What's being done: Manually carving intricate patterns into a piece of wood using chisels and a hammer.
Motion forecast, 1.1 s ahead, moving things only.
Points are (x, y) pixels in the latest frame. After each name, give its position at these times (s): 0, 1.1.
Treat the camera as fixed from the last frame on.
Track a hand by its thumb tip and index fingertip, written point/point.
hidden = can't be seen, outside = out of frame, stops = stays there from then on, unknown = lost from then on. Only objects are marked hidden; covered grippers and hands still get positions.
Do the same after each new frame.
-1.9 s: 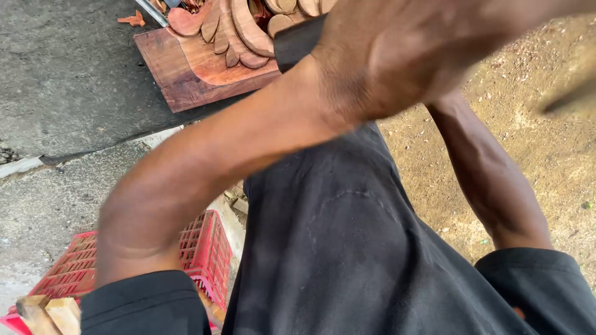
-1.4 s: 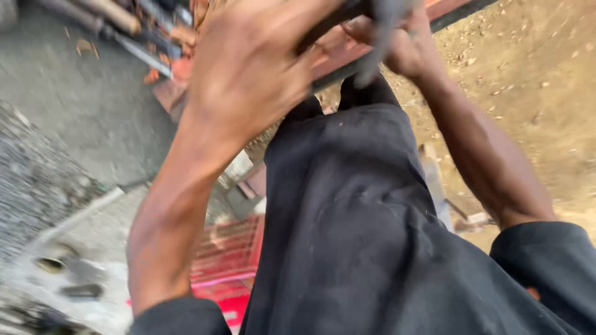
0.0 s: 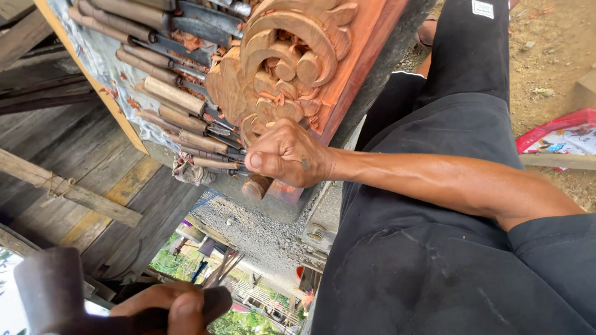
claw hammer with dark handle: (79, 312) (164, 277)
carving chisel with brown handle: (258, 184) (264, 198)
left hand: (200, 283)/(197, 299) (218, 245)/(181, 257)

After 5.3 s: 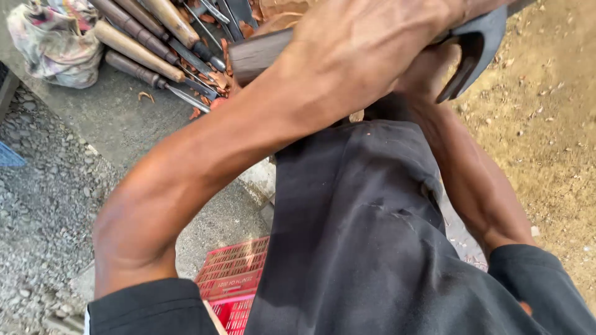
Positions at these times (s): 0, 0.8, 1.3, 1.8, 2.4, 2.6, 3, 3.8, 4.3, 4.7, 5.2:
claw hammer with dark handle: (447, 35) (259, 63) (185, 74) (159, 172) (157, 165) (144, 153) (125, 155) (144, 175) stops
flat chisel with dark handle: hidden hidden hidden hidden outside outside outside outside (418, 123) (403, 116) (397, 111)
right hand: (432, 18)/(416, 4) (396, 48)/(390, 30) outside outside outside outside outside outside (433, 148)/(418, 116) (445, 128)/(395, 115) (443, 118)/(394, 104)

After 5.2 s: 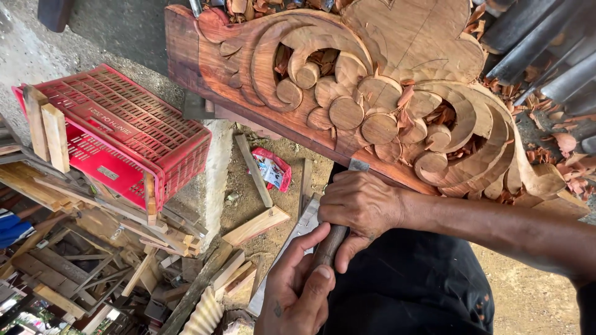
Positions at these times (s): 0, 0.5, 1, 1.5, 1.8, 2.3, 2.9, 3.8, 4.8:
flat chisel with dark handle: (334, 236) (336, 236) (332, 238) (327, 235) (321, 230) (315, 216) (338, 233) (319, 229) (316, 225)
left hand: (327, 271)/(329, 230) (328, 272)/(329, 235) (323, 267)/(327, 235) (319, 259)/(326, 230) (312, 251)/(321, 225) (299, 237)/(313, 212) (328, 269)/(329, 229) (305, 254)/(316, 226) (299, 256)/(314, 230)
right hand: (348, 274)/(342, 220) (351, 278)/(342, 220) (345, 276)/(342, 220) (332, 266)/(338, 216) (326, 254)/(333, 211) (312, 237)/(325, 199) (350, 273)/(342, 220) (322, 258)/(331, 212) (320, 252)/(315, 203)

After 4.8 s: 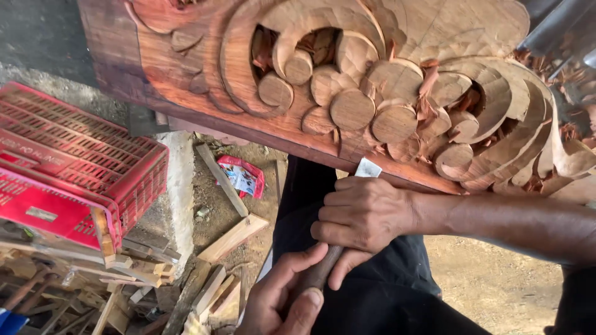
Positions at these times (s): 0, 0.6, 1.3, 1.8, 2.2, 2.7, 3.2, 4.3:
flat chisel with dark handle: (329, 256) (331, 259) (315, 236) (320, 261) (344, 270) (339, 261) (317, 241) (338, 256)
left hand: (314, 299)/(323, 260) (322, 292)/(327, 254) (298, 262)/(310, 231) (300, 302)/(323, 279) (350, 332)/(360, 292) (348, 302)/(346, 283) (282, 289)/(313, 264) (326, 294)/(325, 284)
right hand: (339, 289)/(322, 229) (339, 290)/(336, 235) (315, 259)/(328, 221) (326, 258)/(320, 236) (353, 313)/(332, 246) (347, 305)/(353, 242) (317, 269)/(324, 218) (338, 292)/(328, 239)

